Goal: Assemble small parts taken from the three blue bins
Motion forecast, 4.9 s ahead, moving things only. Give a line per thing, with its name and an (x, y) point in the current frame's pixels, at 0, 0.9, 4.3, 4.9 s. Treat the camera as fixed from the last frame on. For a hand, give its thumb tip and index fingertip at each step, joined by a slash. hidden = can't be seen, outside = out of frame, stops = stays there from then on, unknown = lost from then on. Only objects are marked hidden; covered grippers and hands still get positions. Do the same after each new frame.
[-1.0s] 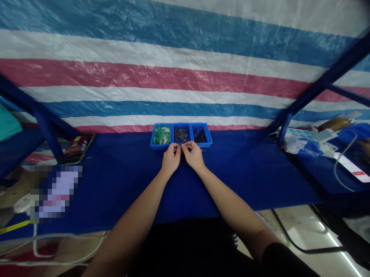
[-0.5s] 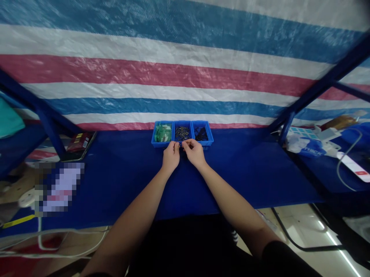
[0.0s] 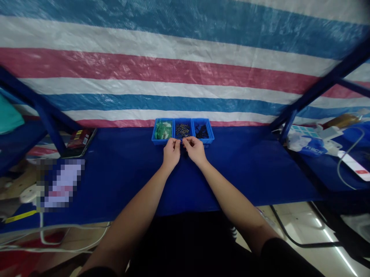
right hand: (183, 140)/(183, 141) (185, 140)/(184, 140) (196, 148)/(195, 148) (186, 149)/(188, 150)

